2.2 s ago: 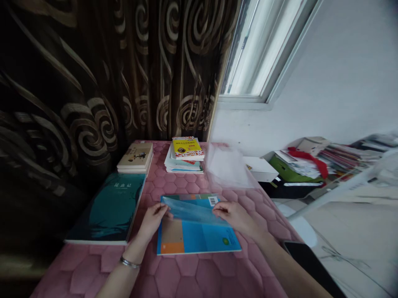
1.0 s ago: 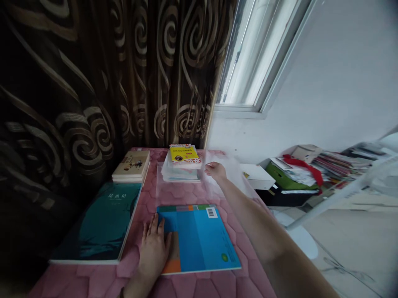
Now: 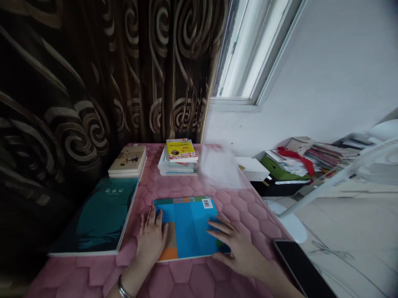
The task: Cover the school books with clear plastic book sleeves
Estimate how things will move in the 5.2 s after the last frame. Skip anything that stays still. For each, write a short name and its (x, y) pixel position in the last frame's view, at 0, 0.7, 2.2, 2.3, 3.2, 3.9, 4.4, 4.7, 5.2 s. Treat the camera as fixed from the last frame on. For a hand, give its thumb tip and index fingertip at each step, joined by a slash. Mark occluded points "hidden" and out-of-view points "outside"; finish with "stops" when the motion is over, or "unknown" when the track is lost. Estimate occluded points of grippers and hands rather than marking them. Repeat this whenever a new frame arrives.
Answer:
left hand: (163, 223)/(161, 211) (161, 245)/(165, 227) (152, 219)/(153, 224) (154, 212)/(154, 217) (158, 172)/(157, 172) (157, 186)/(161, 184) (163, 198)/(160, 182) stops
right hand: (214, 255)/(205, 232) (218, 261)/(212, 244) (224, 217)/(216, 218) unknown

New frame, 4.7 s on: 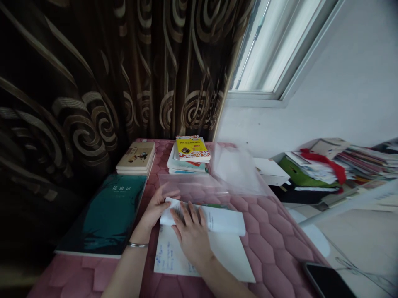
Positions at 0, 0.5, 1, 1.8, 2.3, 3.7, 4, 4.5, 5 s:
blue school book: (203, 234) (202, 235) (198, 227) (200, 228) (200, 225) stops
clear plastic book sleeve: (193, 190) (194, 190) (192, 185) (194, 184) (194, 183) stops
left hand: (173, 203)/(169, 181) (174, 203)/(171, 182) (173, 196)/(169, 182) (176, 199)/(168, 184) (173, 196)/(165, 186) stops
right hand: (172, 225)/(171, 210) (172, 224)/(171, 208) (205, 202)/(204, 190) (225, 194)/(230, 184) (227, 194)/(227, 186) (228, 194)/(228, 191) (227, 194)/(228, 201) (228, 195)/(227, 198) (227, 193)/(228, 198)

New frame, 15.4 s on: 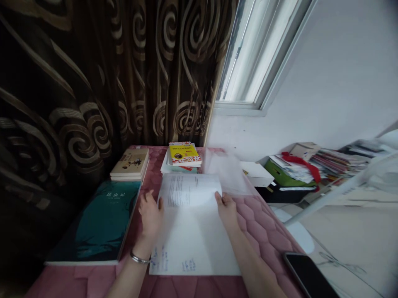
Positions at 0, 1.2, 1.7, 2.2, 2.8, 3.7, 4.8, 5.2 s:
blue school book: (192, 216) (184, 235) (185, 238) (183, 236) stops
left hand: (161, 196)/(158, 191) (196, 296)/(204, 277) (180, 226)/(179, 210) (183, 219)/(178, 203) (189, 205)/(180, 189) (167, 200)/(164, 188) (161, 218)/(160, 211) (159, 220)/(158, 210)
right hand: (216, 191)/(220, 201) (209, 204)/(212, 214) (210, 206)/(210, 202) (208, 208)/(204, 203) (209, 208)/(205, 204) (197, 197)/(203, 189) (153, 198)/(163, 191) (153, 193)/(162, 189)

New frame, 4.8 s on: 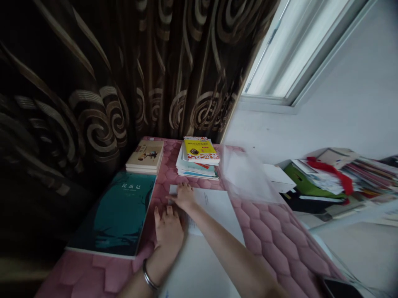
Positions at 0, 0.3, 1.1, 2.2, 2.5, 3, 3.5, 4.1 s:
left hand: (177, 216)/(174, 208) (175, 217)/(173, 207) (176, 217)/(171, 206) (241, 231)/(229, 211) (240, 231)/(228, 212) (240, 231)/(228, 212) (241, 232)/(228, 212) (191, 198)/(187, 187)

